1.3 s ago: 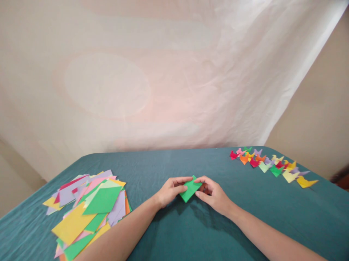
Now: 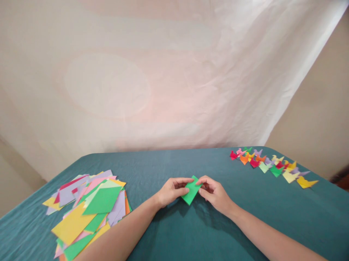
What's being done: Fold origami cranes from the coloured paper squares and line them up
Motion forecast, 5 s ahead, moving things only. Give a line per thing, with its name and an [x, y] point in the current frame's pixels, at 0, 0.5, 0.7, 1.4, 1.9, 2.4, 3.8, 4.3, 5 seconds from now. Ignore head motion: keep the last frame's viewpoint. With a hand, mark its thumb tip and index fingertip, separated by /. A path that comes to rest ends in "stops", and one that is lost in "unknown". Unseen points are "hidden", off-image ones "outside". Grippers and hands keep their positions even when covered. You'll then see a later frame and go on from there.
left hand: [191, 192]/[194, 181] [191, 191]/[193, 184] [192, 192]/[193, 185] [193, 193]/[194, 189] [191, 187]/[191, 189] [190, 185]/[190, 188] [191, 190]/[192, 188] [192, 189]/[192, 184] [192, 188]/[191, 178]
right hand: [199, 190]/[198, 187] [200, 187]/[197, 186] [199, 188]/[196, 187] [199, 188]/[195, 190] [199, 190]/[194, 192] [197, 191]/[196, 183] [200, 190]/[198, 190] [200, 190]/[201, 195] [202, 182]/[203, 188]

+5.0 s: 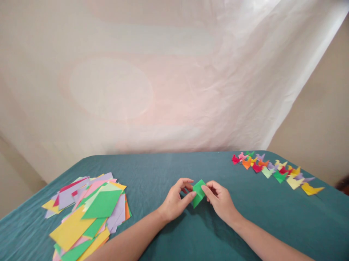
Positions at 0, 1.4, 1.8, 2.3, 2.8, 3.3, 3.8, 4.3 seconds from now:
green origami paper: [198, 193] [199, 199] [198, 194] [211, 200] [212, 202] [212, 203] [211, 203] [208, 200]
left hand: [195, 194]/[193, 183] [195, 198]/[196, 199] [196, 194]/[198, 194] [209, 197]/[209, 198] [211, 198]/[209, 202] [211, 198]/[208, 202] [211, 198]/[207, 202] [208, 194]/[205, 197]
right hand: [204, 187]/[205, 193] [205, 195]/[203, 195] [204, 195]/[202, 196] [219, 197]/[217, 202] [217, 202]/[216, 206] [214, 205]/[214, 211] [211, 204]/[221, 215] [212, 204]/[218, 212]

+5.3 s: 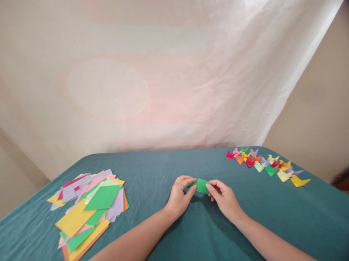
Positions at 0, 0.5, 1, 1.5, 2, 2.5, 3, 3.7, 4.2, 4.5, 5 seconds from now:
green origami paper: [201, 186] [201, 187] [202, 188] [202, 189] [200, 190] [200, 190] [202, 191] [203, 194] [201, 197] stops
left hand: [195, 186]/[198, 182] [200, 192]/[203, 182] [204, 198]/[206, 185] [201, 194]/[203, 188] [200, 192]/[199, 192] [202, 195]/[200, 192] [202, 195]/[202, 194] [201, 195]/[199, 195] [199, 191]/[202, 193] [200, 191]/[202, 195] [199, 192]/[200, 196]
right hand: [208, 185]/[208, 189] [208, 186]/[206, 186] [208, 188]/[205, 187] [208, 191]/[201, 186] [205, 195]/[197, 188] [206, 194]/[198, 190] [206, 191]/[200, 190] [204, 192]/[201, 195] [203, 194]/[201, 200] [204, 195]/[203, 202] [203, 196]/[203, 205]

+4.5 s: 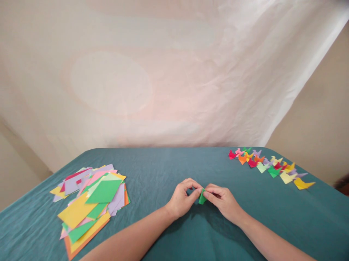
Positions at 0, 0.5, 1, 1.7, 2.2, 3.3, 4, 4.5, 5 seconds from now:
green origami paper: [202, 196] [202, 198] [203, 193] [203, 192] [204, 191] [193, 186] [192, 188] stops
left hand: [201, 190]/[203, 193] [201, 190]/[201, 194] [204, 195]/[203, 189] [203, 198]/[202, 185] [200, 190]/[202, 184] [190, 185]/[191, 179] [190, 185]/[191, 182] [188, 186]/[192, 184] [191, 195]/[195, 183]
right hand: [205, 194]/[203, 201] [204, 195]/[204, 204] [206, 190]/[205, 197] [205, 188]/[201, 191] [205, 187]/[203, 191] [205, 191]/[198, 185] [196, 185]/[189, 181] [196, 186]/[189, 182] [197, 186]/[190, 183]

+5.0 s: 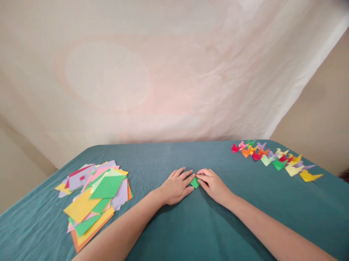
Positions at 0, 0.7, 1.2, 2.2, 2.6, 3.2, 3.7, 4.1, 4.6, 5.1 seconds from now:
left hand: [193, 188]/[197, 177] [187, 181]/[196, 177] [185, 182]/[197, 177] [187, 186]/[195, 177] [190, 188]/[195, 177] [190, 186]/[192, 182] [193, 190]/[199, 183] [189, 191]/[197, 184] [186, 192]/[193, 184] [187, 193]/[196, 185]
right hand: [199, 180]/[193, 177] [199, 181]/[192, 179] [198, 184]/[190, 182] [212, 195]/[193, 191] [214, 196]/[193, 191] [211, 194]/[193, 190] [214, 195]/[195, 191] [215, 197]/[197, 192] [217, 196]/[196, 191] [206, 191]/[196, 188]

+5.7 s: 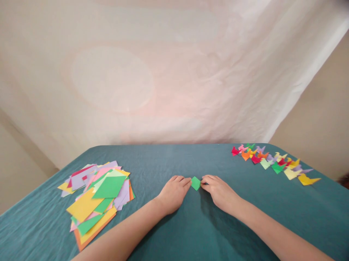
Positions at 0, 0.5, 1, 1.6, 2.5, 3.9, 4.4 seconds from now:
left hand: [186, 191]/[195, 183] [187, 192]/[196, 183] [195, 195]/[196, 183] [191, 188]/[196, 185] [193, 187]/[194, 193] [194, 187]/[190, 193] [190, 180]/[189, 188]
right hand: [206, 187]/[199, 191] [205, 184]/[197, 179] [202, 186]/[195, 184] [202, 188]/[194, 182] [202, 186]/[204, 191] [201, 186]/[200, 191] [199, 188]/[201, 194]

